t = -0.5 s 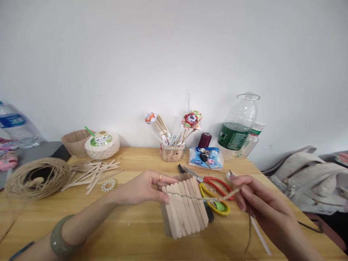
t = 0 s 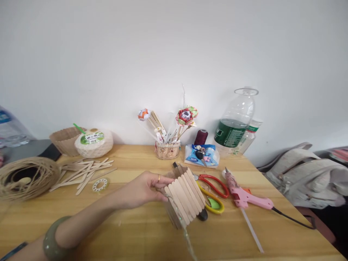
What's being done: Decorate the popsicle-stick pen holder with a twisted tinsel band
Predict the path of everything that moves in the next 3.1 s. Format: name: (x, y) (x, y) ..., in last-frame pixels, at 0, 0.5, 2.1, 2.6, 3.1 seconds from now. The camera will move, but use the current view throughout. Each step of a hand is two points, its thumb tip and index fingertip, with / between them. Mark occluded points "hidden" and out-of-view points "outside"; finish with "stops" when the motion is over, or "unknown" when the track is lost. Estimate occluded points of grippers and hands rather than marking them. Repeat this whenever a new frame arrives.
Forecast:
popsicle-stick pen holder: (184, 197) (184, 188) (202, 167) (187, 160) (177, 161)
twisted tinsel band: (185, 232) (194, 224) (229, 207) (211, 197) (201, 193)
pink hot glue gun: (240, 194) (240, 194) hidden hidden (232, 186)
left hand: (171, 203)/(183, 187) (171, 197)/(168, 192) (200, 182)/(200, 181) (183, 175)/(185, 174) (173, 170)/(174, 167)

